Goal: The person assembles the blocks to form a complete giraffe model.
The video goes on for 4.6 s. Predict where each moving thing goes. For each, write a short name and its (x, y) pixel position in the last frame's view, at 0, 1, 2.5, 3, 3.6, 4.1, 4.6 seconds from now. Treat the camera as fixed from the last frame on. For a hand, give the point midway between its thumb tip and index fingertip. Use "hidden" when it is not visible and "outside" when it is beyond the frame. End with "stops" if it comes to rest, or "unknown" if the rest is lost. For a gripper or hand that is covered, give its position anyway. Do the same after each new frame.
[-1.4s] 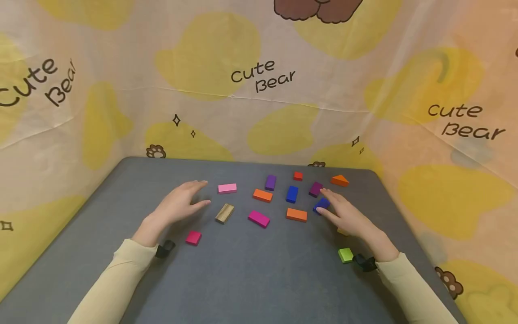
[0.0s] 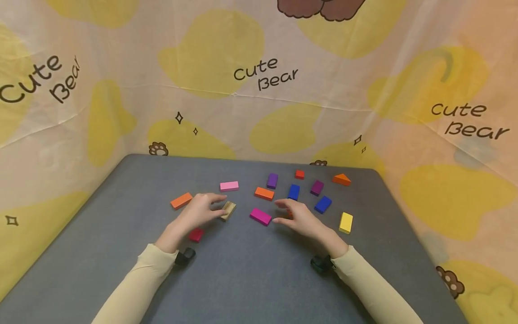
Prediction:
natural wood block: (228, 211) (227, 210) (228, 210) (229, 213) (234, 221) (238, 231) (240, 239)
left hand: (223, 206) (224, 212) (222, 216) (221, 216) (227, 223) (231, 232) (233, 239)
right hand: (271, 213) (260, 216) stops

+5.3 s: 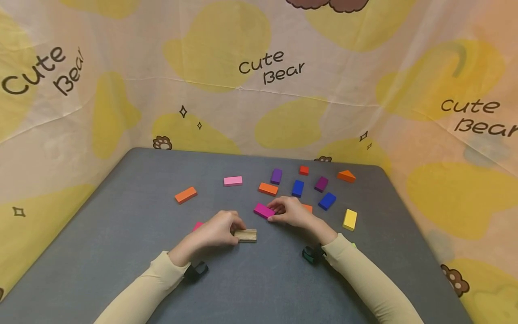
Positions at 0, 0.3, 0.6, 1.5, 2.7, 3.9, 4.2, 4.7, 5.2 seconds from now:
magenta rectangular block: (264, 212) (264, 211) (264, 211) (263, 211) (263, 211) (254, 212) (250, 215) (246, 219) (244, 221)
right hand: (264, 214) (264, 214) (264, 214) (264, 214) (264, 215) (255, 215) (252, 218) (247, 221) (246, 223)

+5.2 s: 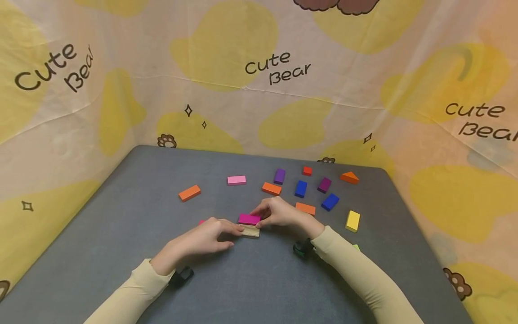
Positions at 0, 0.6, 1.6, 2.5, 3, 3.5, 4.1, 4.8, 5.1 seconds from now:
orange rectangular block: (305, 209) (305, 209) (305, 209) (305, 209) (306, 209) (291, 213) (279, 224) (272, 231) (271, 232)
right hand: (250, 222) (251, 222) (251, 222) (300, 207) (303, 211) (289, 214) (278, 225) (271, 233) (270, 234)

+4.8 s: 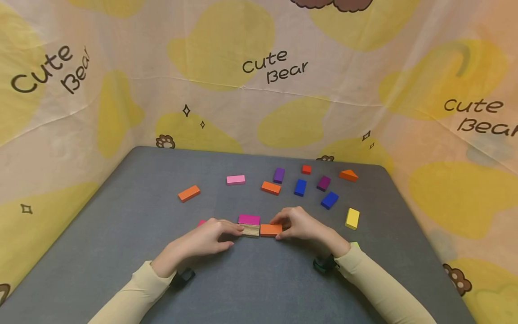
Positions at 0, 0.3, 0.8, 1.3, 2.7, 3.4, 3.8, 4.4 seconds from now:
orange rectangular block: (271, 187) (271, 187) (271, 187) (271, 187) (270, 188) (270, 188) (275, 191) (276, 208)
right hand: (271, 232) (269, 233) (269, 234) (268, 233) (271, 190) (271, 190) (275, 193) (277, 209)

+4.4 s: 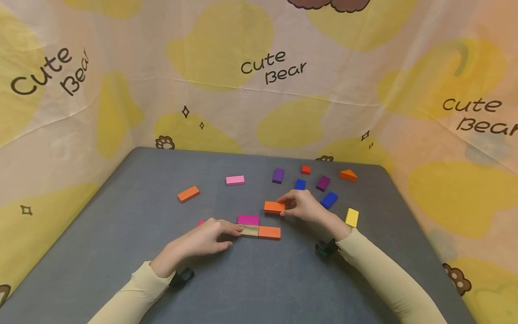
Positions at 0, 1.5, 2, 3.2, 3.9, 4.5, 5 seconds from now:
orange rectangular block: (274, 208) (270, 220) stops
right hand: (276, 209) (272, 219) (270, 220) (271, 221) (273, 220) (276, 216) (278, 217)

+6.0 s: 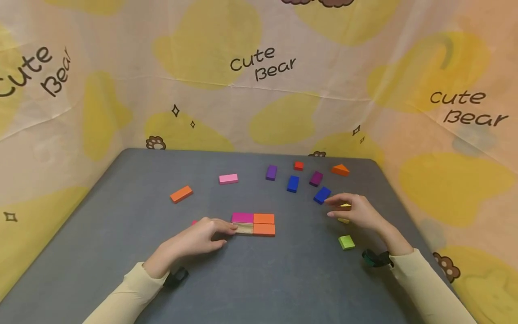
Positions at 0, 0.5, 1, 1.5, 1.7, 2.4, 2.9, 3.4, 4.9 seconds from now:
yellow rectangular block: (345, 212) (345, 212) (345, 212) (334, 209) (322, 211) (286, 230) (277, 244) (275, 249) (272, 248)
right hand: (325, 209) (345, 209) (343, 213) (334, 211) (321, 213) (285, 233) (275, 247) stops

